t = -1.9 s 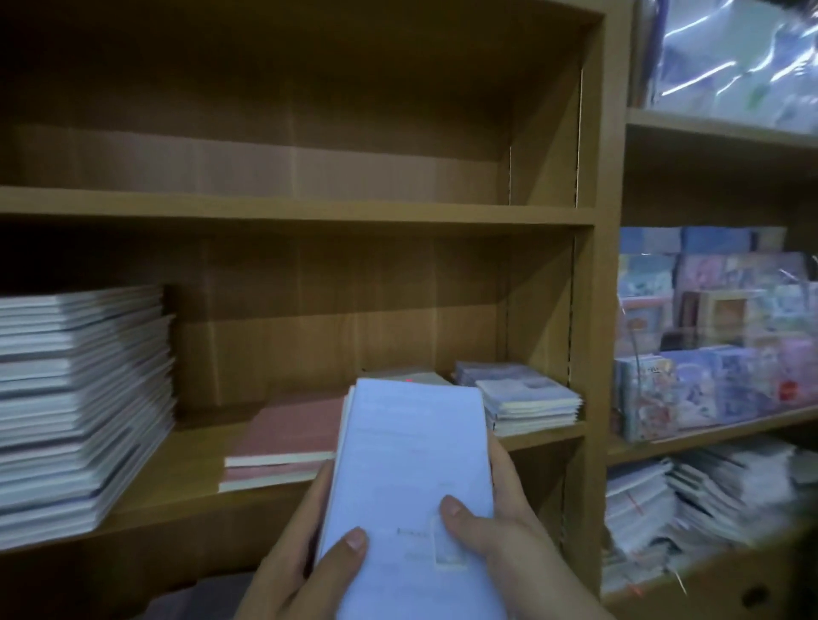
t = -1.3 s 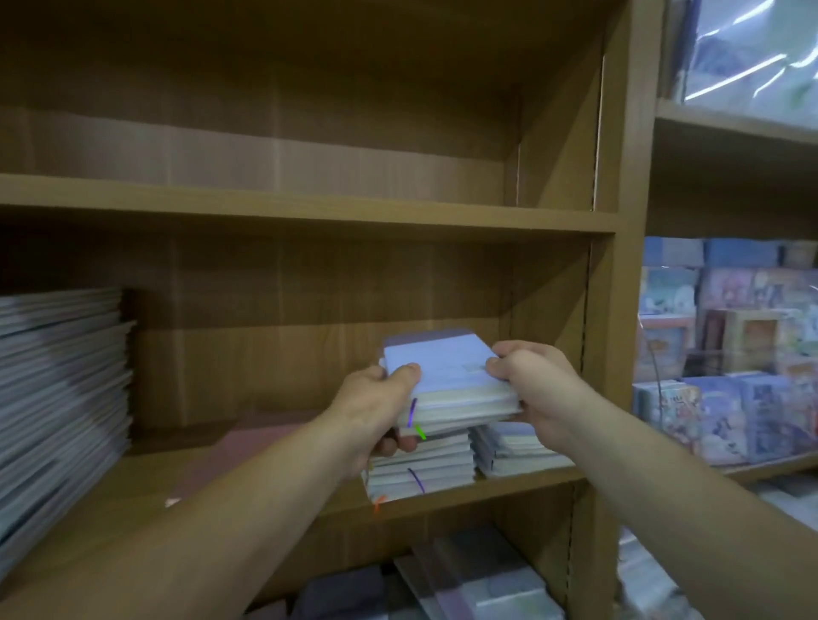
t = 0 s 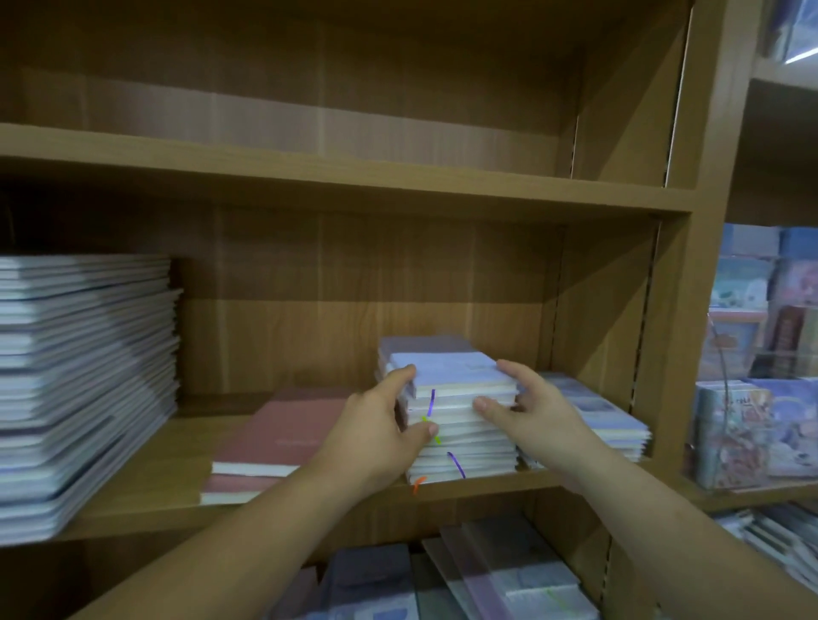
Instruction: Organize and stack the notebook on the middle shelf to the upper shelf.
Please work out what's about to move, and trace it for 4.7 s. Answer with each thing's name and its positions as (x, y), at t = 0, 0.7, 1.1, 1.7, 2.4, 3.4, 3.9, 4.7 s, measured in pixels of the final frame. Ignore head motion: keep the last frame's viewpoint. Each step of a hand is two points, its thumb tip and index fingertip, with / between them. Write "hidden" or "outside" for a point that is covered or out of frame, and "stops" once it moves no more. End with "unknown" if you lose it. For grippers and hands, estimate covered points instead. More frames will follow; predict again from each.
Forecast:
pair of blue seascape notebooks: hidden hidden outside outside outside outside outside (401, 566)
left hand: (435, 421)/(413, 361) (422, 414)/(410, 368) outside outside outside outside outside (322, 561)/(338, 503)
right hand: (474, 395)/(492, 361) (494, 395)/(511, 361) outside outside outside outside outside outside/(478, 498)

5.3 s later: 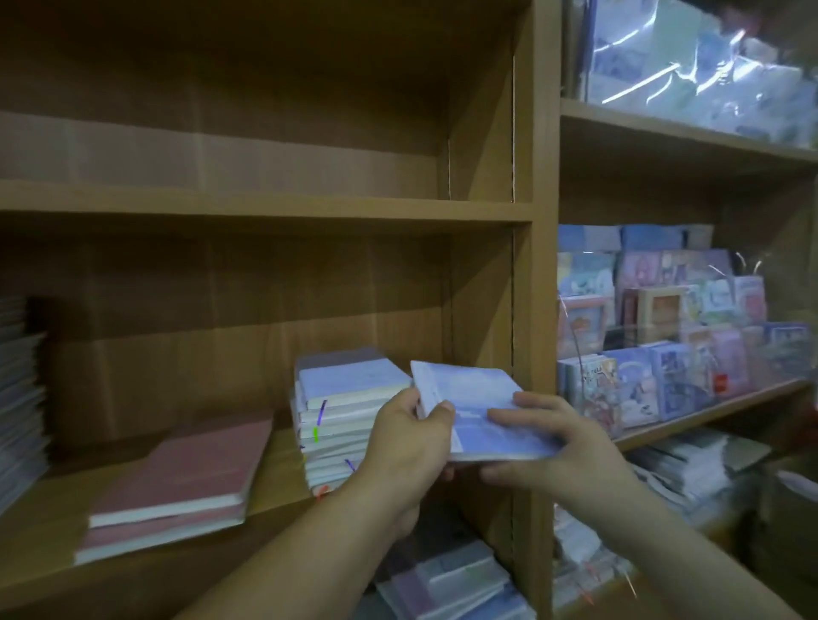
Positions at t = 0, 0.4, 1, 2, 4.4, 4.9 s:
pair of blue seascape notebooks: (483, 409) (462, 398) (462, 386) (471, 391) hidden hidden
large white notebooks with pink spine: (441, 569) (441, 569) (441, 569) (437, 566) outside outside
left hand: (445, 397)/(448, 390) (445, 460)/(442, 433) (424, 470)/(429, 452) (408, 610)/outside outside outside
right hand: (482, 487)/(483, 425) (483, 428)/(476, 397) (451, 410)/(449, 392) (456, 592)/outside outside outside

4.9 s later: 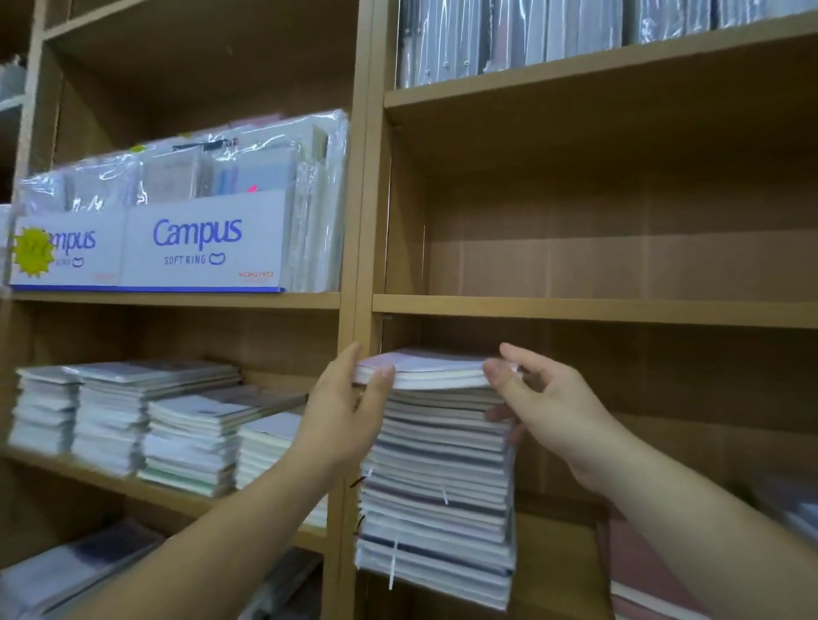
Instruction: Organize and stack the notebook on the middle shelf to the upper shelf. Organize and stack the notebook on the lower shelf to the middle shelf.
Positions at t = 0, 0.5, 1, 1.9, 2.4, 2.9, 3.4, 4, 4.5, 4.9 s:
left hand: (385, 361)/(365, 340) (391, 357)/(374, 342) (396, 452)/(390, 433) outside outside outside outside outside outside outside
right hand: (484, 363)/(498, 339) (480, 369)/(496, 352) (499, 472)/(495, 469) outside outside outside outside outside outside outside

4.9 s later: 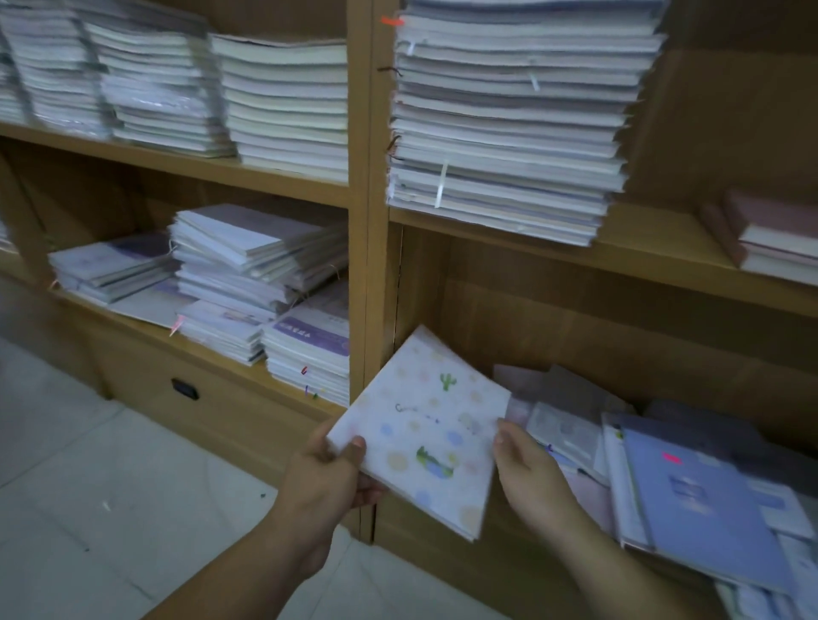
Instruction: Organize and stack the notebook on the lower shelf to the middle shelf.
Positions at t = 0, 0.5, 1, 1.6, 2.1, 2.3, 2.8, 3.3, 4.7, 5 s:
blue notebook with pink sticker: (693, 499) (693, 499) (693, 499) (693, 499) (693, 499) (707, 497) (699, 484) (638, 475) (642, 462) (632, 468)
white notebook with green grid: (621, 486) (621, 486) (621, 486) (621, 486) (621, 486) (668, 483) (663, 472) hidden (594, 454) (581, 449)
white polka-dot notebook: (424, 428) (422, 447) (442, 435) (449, 418) (469, 431) stops
grey notebook with purple ribbon: (569, 415) (569, 415) (569, 415) (569, 415) (611, 423) (619, 424) (619, 449) (595, 452) (558, 441) (544, 458)
pink and blue notebook: (515, 390) (515, 390) (515, 390) (515, 390) (560, 404) (575, 391) (587, 428) (580, 447) (642, 569) (642, 569)
left hand: (358, 434)/(357, 425) (365, 460)/(370, 457) (391, 451)/(383, 462) (494, 508)/(474, 448) (562, 417)/(520, 433) (582, 420)/(552, 420) (579, 477)/(567, 466) (601, 490)/(582, 497) (538, 444)/(539, 423) (546, 504)/(508, 463)
right hand: (493, 432)/(489, 419) (534, 459)/(525, 421) (542, 470)/(537, 453) (574, 476)/(572, 453) (693, 578)/(670, 509) (674, 577)/(680, 495) (674, 545)/(674, 489) (650, 505)/(675, 478) (615, 525)/(621, 464) (608, 514)/(611, 465)

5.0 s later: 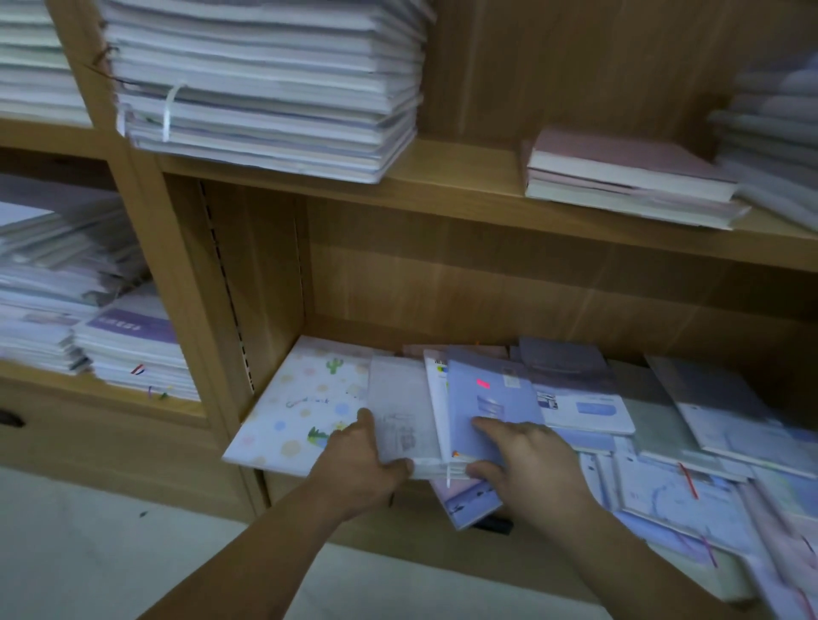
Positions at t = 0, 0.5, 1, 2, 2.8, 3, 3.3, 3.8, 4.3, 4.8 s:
blue notebook with pink sticker: (492, 407) (494, 410) (525, 384) (587, 392) (611, 374) (585, 380) (553, 386) (552, 477) (537, 516) (546, 497)
white notebook with green grid: (437, 399) (442, 383) (505, 433) (486, 426) (502, 420) (500, 437) (473, 428) (498, 391) (499, 439) (522, 431)
grey notebook with purple ribbon: (404, 415) (399, 393) (399, 393) (399, 393) hidden hidden hidden hidden (397, 392) (411, 417)
left hand: (411, 459)/(379, 426) (478, 480)/(466, 403) (468, 444)/(485, 362) (448, 485)/(482, 435) (463, 358)/(460, 375) (431, 354)/(453, 380) (404, 356)/(426, 378) (452, 427)/(470, 425) (421, 443)/(442, 428) (404, 427)/(401, 423)
right hand: (466, 455)/(470, 408) (512, 476)/(513, 423) (566, 401)/(556, 384) (626, 407)/(628, 378) (652, 400)/(656, 374) (603, 409)/(605, 384) (561, 411)/(561, 382) (570, 433)/(554, 402) (531, 445)/(551, 418) (553, 458)/(555, 427)

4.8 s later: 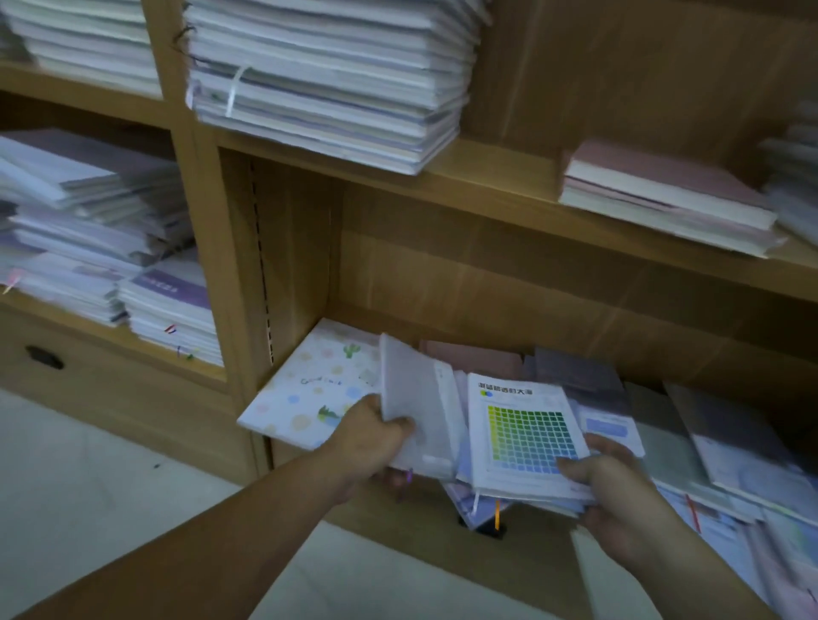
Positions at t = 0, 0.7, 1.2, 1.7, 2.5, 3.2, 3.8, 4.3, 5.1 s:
blue notebook with pink sticker: (543, 506) (533, 466) (490, 497) (491, 511) (533, 335) (524, 338) (606, 303) outside outside
white notebook with green grid: (527, 437) (550, 391) (496, 427) (484, 436) (511, 414) (504, 418) (661, 430) outside hidden
grey notebook with purple ribbon: (419, 407) (463, 441) (484, 508) (492, 523) (502, 319) (524, 331) (601, 305) (796, 239) outside
pink and blue notebook: (470, 501) (470, 501) (470, 501) (470, 501) (491, 308) (522, 325) (614, 303) outside hidden
left hand: (412, 416)/(409, 412) (442, 433)/(447, 433) (460, 420)/(463, 448) (484, 468)/(475, 476) (475, 430)/(457, 345) (462, 436)/(467, 355) (578, 469)/(488, 266) (798, 21)/outside outside
right hand: (555, 468)/(560, 438) (583, 421)/(603, 380) (510, 441)/(540, 421) (502, 472)/(505, 470) (532, 430)/(574, 364) (512, 439)/(534, 391) (749, 452)/outside outside unknown

